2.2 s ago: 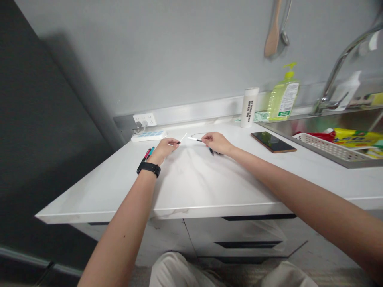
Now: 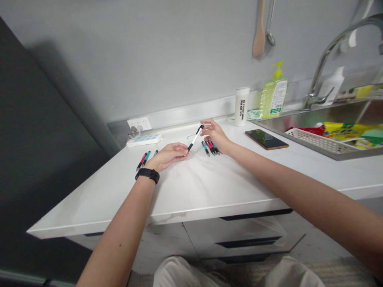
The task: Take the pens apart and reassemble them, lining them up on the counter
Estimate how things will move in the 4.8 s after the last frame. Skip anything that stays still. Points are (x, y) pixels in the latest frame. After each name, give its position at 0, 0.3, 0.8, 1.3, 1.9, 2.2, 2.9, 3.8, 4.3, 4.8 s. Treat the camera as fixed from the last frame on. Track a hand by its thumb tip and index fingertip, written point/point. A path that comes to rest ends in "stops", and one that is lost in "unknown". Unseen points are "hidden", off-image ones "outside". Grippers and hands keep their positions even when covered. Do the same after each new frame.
white pen with black grip: (195, 138) (196, 139) (196, 139) (195, 140) (194, 136) (196, 138) (196, 136) (204, 145) (193, 153) (194, 156)
left hand: (188, 154)/(187, 150) (187, 152)/(186, 148) (186, 150)/(184, 147) (186, 150)/(183, 147) (185, 148)/(183, 146) (186, 150)/(182, 145) (190, 149)/(182, 143) (182, 149)/(181, 155) stops
right hand: (199, 130)/(201, 125) (199, 127)/(203, 128) (196, 134)/(201, 130) (196, 134)/(199, 128) (197, 135)/(198, 128) (193, 132)/(199, 130) (196, 129)/(199, 130) (200, 136)/(201, 135) (198, 146)/(198, 145) (198, 145)/(195, 142)

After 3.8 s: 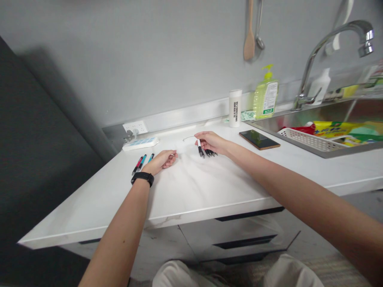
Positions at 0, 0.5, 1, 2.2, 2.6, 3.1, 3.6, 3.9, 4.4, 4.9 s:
white pen with black grip: (199, 147) (188, 155) (189, 159) (193, 147) (213, 153) (210, 145) (203, 140) (208, 152) (181, 150) (190, 155)
right hand: (194, 138)/(195, 137) (192, 149)/(193, 147) (192, 147)/(190, 144) (199, 153)/(197, 143) (194, 143)/(194, 143) (195, 146)/(192, 143) (196, 147)/(192, 146) (194, 147)/(192, 147) (198, 154)/(193, 144) (198, 151)/(195, 144)

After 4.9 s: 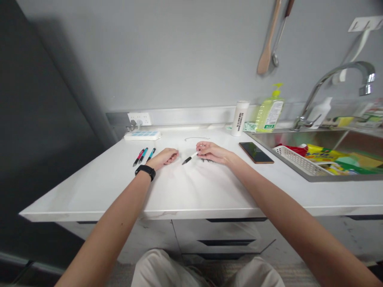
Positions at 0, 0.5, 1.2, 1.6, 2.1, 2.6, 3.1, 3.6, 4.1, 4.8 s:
white pen with black grip: (191, 157) (202, 162) (191, 162) (190, 151) (198, 155) (208, 152) (193, 148) (207, 161) (194, 156) (193, 147)
left hand: (180, 153)/(177, 157) (179, 152)/(177, 157) (170, 145)/(167, 149) (167, 145)/(165, 148) (166, 145)/(163, 148) (166, 146)/(164, 148) (166, 145)/(164, 148) (166, 146)/(164, 148) (166, 146)/(164, 148) (174, 146)/(173, 153)
right hand: (199, 155)/(198, 147) (195, 149)/(194, 146) (191, 146)/(194, 145) (201, 145)/(202, 145) (207, 148)/(205, 143) (206, 146)/(203, 144) (205, 150)/(203, 145) (204, 148)/(203, 146) (204, 150)/(201, 146) (204, 150)/(204, 143)

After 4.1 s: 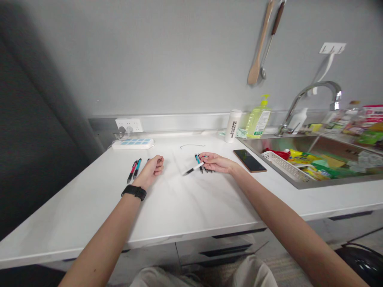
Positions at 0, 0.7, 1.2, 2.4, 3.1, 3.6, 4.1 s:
white pen with black grip: (194, 168) (191, 159) (184, 162) (191, 163) (194, 163) stops
left hand: (164, 159)/(162, 161) (173, 159)/(172, 166) (183, 168)/(181, 167) (195, 175)/(197, 174) (194, 175)/(198, 176) (196, 175)/(203, 173) (189, 175)/(201, 172)
right hand: (205, 162)/(200, 158) (204, 162)/(203, 154) (198, 154)/(200, 150) (213, 156)/(209, 154) (210, 158)/(207, 155) (211, 157)/(206, 155) (208, 157)/(203, 156)

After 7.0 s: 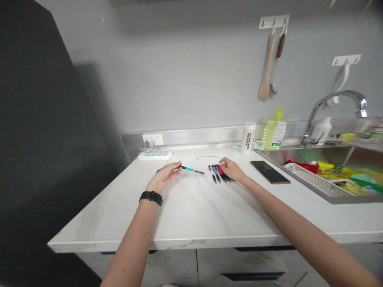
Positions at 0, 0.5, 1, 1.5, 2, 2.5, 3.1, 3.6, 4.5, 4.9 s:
turquoise pen with black grip: (191, 170) (194, 166) (193, 171) (190, 166) (194, 169) (207, 175) (202, 169) (209, 177) (220, 175) (203, 175)
left hand: (181, 164)/(180, 165) (181, 172)/(181, 164) (183, 174)/(183, 165) (179, 173)/(177, 164) (183, 174)/(181, 165) (196, 170)/(201, 172) (190, 170)/(195, 168) (185, 179)/(187, 179) (182, 182)/(186, 180) (182, 181)/(186, 180)
right hand: (222, 166)/(219, 164) (218, 168)/(216, 167) (217, 169)/(215, 167) (215, 162)/(218, 171) (217, 168)/(211, 163) (210, 173)/(208, 164) (209, 169)/(209, 168) (214, 166)/(214, 164) (215, 171)/(211, 168) (215, 174)/(211, 170)

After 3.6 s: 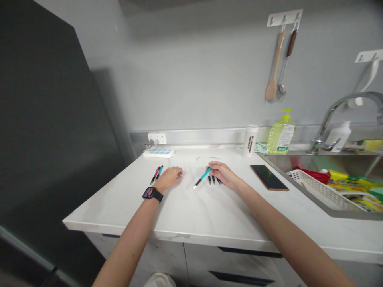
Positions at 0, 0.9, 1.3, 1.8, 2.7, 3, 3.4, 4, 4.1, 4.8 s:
turquoise pen with black grip: (203, 177) (214, 176) (197, 175) (210, 181) (205, 172) (211, 183) (197, 169) (211, 177) (198, 180) (205, 181)
right hand: (209, 167)/(210, 165) (209, 172)/(206, 169) (208, 175)/(206, 171) (209, 170)/(209, 171) (210, 183)/(211, 174) (212, 183)/(213, 173) (209, 178)/(210, 172) (208, 173)/(207, 170) (209, 173)/(207, 169) (211, 181)/(208, 169)

